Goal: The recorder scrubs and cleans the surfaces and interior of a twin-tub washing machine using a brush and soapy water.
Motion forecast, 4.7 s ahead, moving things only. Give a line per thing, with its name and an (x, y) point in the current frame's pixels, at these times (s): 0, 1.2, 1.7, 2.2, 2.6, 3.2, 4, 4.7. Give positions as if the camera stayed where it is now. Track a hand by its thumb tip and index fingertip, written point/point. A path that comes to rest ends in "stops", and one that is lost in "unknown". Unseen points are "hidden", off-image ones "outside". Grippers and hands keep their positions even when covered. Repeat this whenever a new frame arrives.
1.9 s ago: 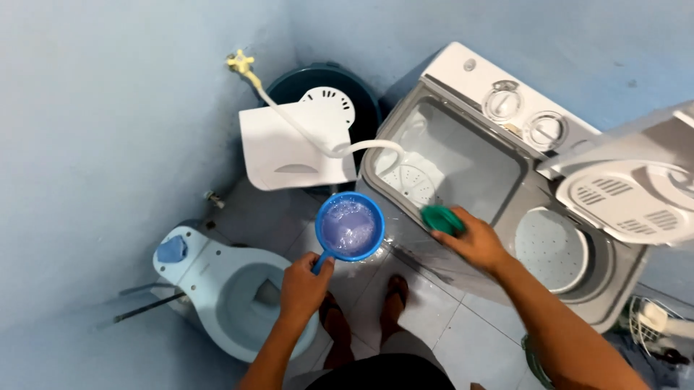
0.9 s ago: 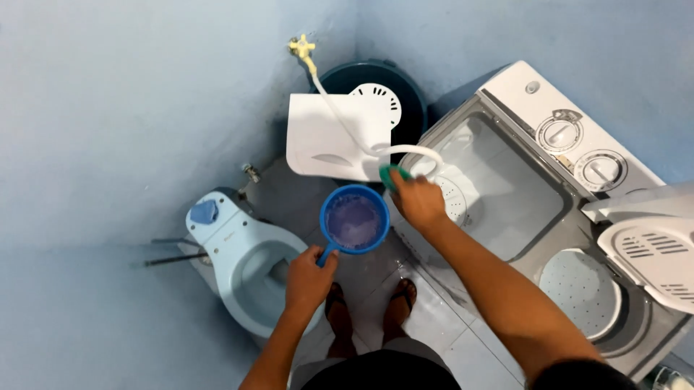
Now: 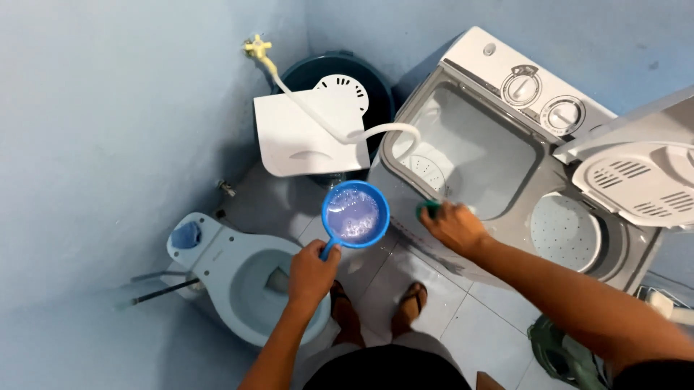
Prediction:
blue plastic water dipper: (356, 214) (419, 229) (429, 192) (448, 166) (439, 151) (393, 148) (377, 143) (367, 142)
green scrub brush: (430, 211) (511, 195) (514, 182) (538, 168) (557, 157) (453, 181) (423, 152) (439, 148)
left hand: (339, 243)/(333, 255) (395, 259)/(381, 273) (402, 218)/(388, 228) (423, 194)/(409, 204) (417, 181)/(406, 196) (378, 180)/(369, 200) (364, 178)/(359, 196) (355, 176)/(352, 194)
right hand: (443, 222)/(424, 205) (498, 207)/(511, 190) (517, 203)/(517, 181) (513, 180)/(526, 171) (517, 161)/(517, 157) (435, 173)/(436, 181) (410, 151)/(415, 150) (432, 158)/(416, 140)

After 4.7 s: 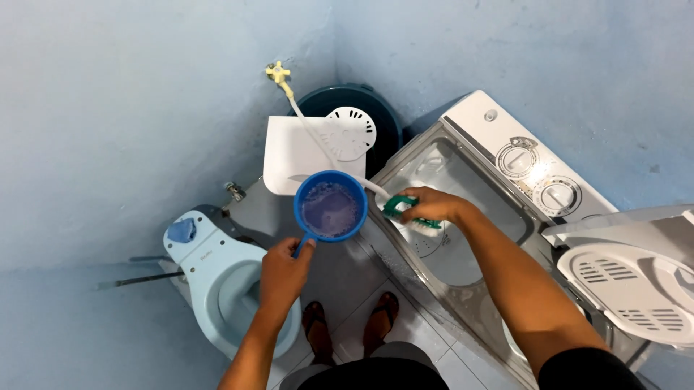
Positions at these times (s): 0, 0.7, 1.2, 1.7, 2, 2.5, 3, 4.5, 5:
blue plastic water dipper: (331, 206) (348, 205) (357, 203) (345, 170) (331, 157) (334, 156) (338, 159) (421, 130) (436, 135)
green scrub brush: (412, 214) (347, 205) (351, 197) (434, 134) (393, 158) (419, 131) (415, 153) (451, 121) (441, 127)
left hand: (312, 240)/(308, 256) (331, 236)/(326, 244) (331, 237)/(323, 244) (322, 203)/(318, 210) (315, 189)/(312, 204) (317, 190)/(314, 204) (319, 194)/(315, 207) (396, 154)/(386, 167) (408, 149)/(395, 160)
right hand: (402, 225)/(392, 201) (353, 224)/(351, 201) (344, 218)/(359, 186) (423, 150)/(439, 137) (392, 173)/(395, 154) (411, 148)/(422, 135) (404, 171)/(419, 150) (439, 132)/(453, 122) (428, 140)/(447, 125)

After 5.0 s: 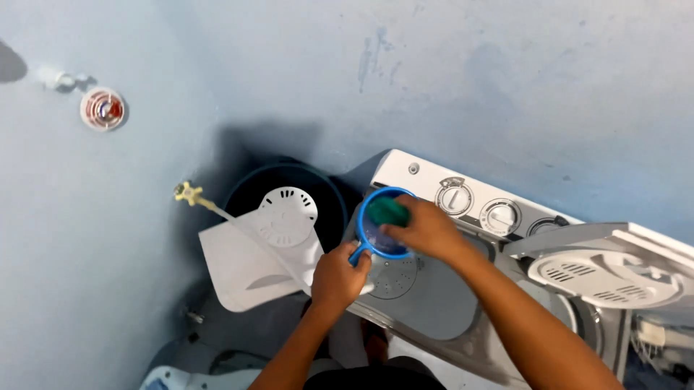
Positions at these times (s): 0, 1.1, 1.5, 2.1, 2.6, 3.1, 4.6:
blue plastic water dipper: (388, 224) (291, 184) (298, 182) (316, 184) (336, 188) (379, 208) (349, 208)
green scrub brush: (389, 213) (352, 167) (367, 168) (404, 184) (417, 184) (422, 205) (425, 194)
left hand: (369, 250)/(361, 262) (264, 208)/(258, 223) (271, 208)/(267, 222) (287, 208)/(281, 219) (305, 209)/(297, 222) (347, 226)/(339, 231) (317, 232)/(309, 241)
right hand: (384, 234)/(393, 206) (345, 182)/(357, 160) (360, 185)/(373, 163) (397, 185)/(423, 185) (399, 185)/(426, 184) (415, 202)/(432, 193) (412, 199)/(438, 193)

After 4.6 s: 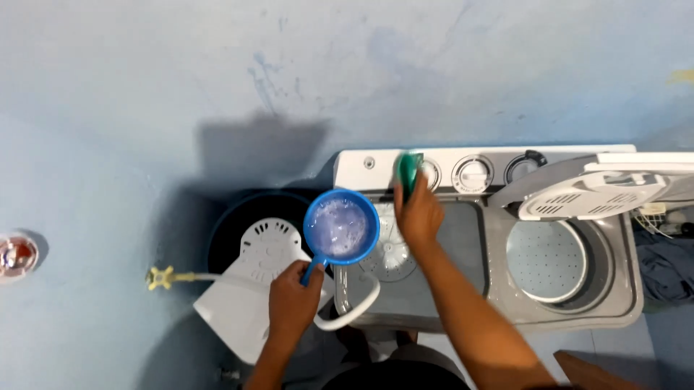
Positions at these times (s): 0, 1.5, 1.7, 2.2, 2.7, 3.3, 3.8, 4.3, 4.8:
blue plastic water dipper: (342, 226) (365, 224) (366, 227) (361, 224) (357, 224) (353, 226) (351, 226) (330, 221) (319, 215)
green scrub brush: (408, 174) (435, 192) (418, 162) (404, 160) (442, 177) (422, 204) (461, 224) (406, 217) (412, 215)
left hand: (322, 266)/(317, 275) (340, 257)/(335, 265) (344, 261)/(337, 273) (337, 258)/(333, 268) (334, 258)/(331, 268) (330, 261)/(326, 270) (327, 262)/(324, 271) (309, 261)/(306, 269) (299, 253)/(299, 262)
right hand: (398, 185)/(420, 169) (425, 198)/(448, 183) (412, 174)/(424, 151) (398, 174)/(410, 152) (429, 182)/(455, 171) (408, 209)/(434, 199) (445, 223)/(468, 223) (404, 210)/(420, 216) (412, 206)/(433, 221)

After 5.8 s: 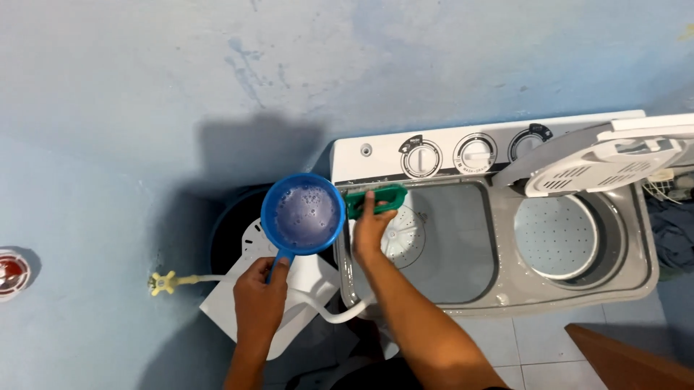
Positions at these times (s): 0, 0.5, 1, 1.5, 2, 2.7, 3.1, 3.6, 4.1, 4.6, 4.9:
blue plastic water dipper: (304, 213) (282, 216) (283, 221) (262, 231) (269, 233) (296, 224) (303, 219) (371, 217) (417, 231) (396, 205) (389, 203)
green scrub brush: (375, 200) (378, 195) (366, 217) (357, 219) (342, 209) (385, 233) (377, 253) (387, 217) (412, 221) (461, 135) (451, 140)
left hand: (285, 260)/(288, 267) (267, 265)/(272, 273) (269, 268)/(273, 276) (250, 281)/(256, 288) (259, 281)/(265, 290) (284, 273)/(285, 281) (292, 266)/(292, 275) (353, 258)/(346, 264) (393, 265)/(384, 269) (372, 242)/(365, 250) (363, 240)/(357, 251)
right hand: (370, 193)/(383, 196) (380, 184)/(385, 193) (360, 225)/(373, 219) (347, 222)/(364, 220) (336, 218)/(351, 218) (378, 212)/(377, 222) (370, 238)/(376, 239) (389, 236)/(390, 205) (405, 243)/(413, 211) (457, 140)/(489, 132) (447, 143)/(481, 135)

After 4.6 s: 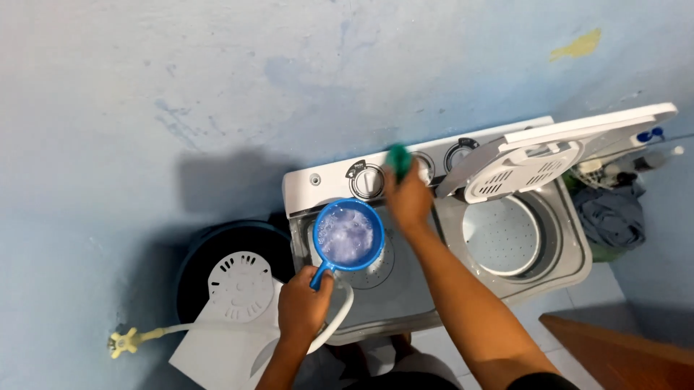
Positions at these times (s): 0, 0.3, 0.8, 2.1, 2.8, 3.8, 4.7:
blue plastic water dipper: (348, 234) (342, 233) (336, 240) (341, 242) (404, 254) (526, 256) (505, 219)
green scrub brush: (398, 163) (390, 168) (404, 171) (416, 199) (466, 237) (503, 252) (567, 124)
left hand: (329, 273)/(325, 281) (321, 272)/(318, 283) (314, 275)/(311, 285) (319, 279)/(315, 289) (379, 288)/(370, 291) (511, 290)/(495, 299) (488, 259)/(472, 270)
right hand: (395, 167)/(422, 156) (387, 170)/(416, 160) (389, 177)/(412, 167) (405, 203)/(428, 196) (463, 238)/(466, 227) (511, 264)/(499, 253) (568, 141)/(560, 122)

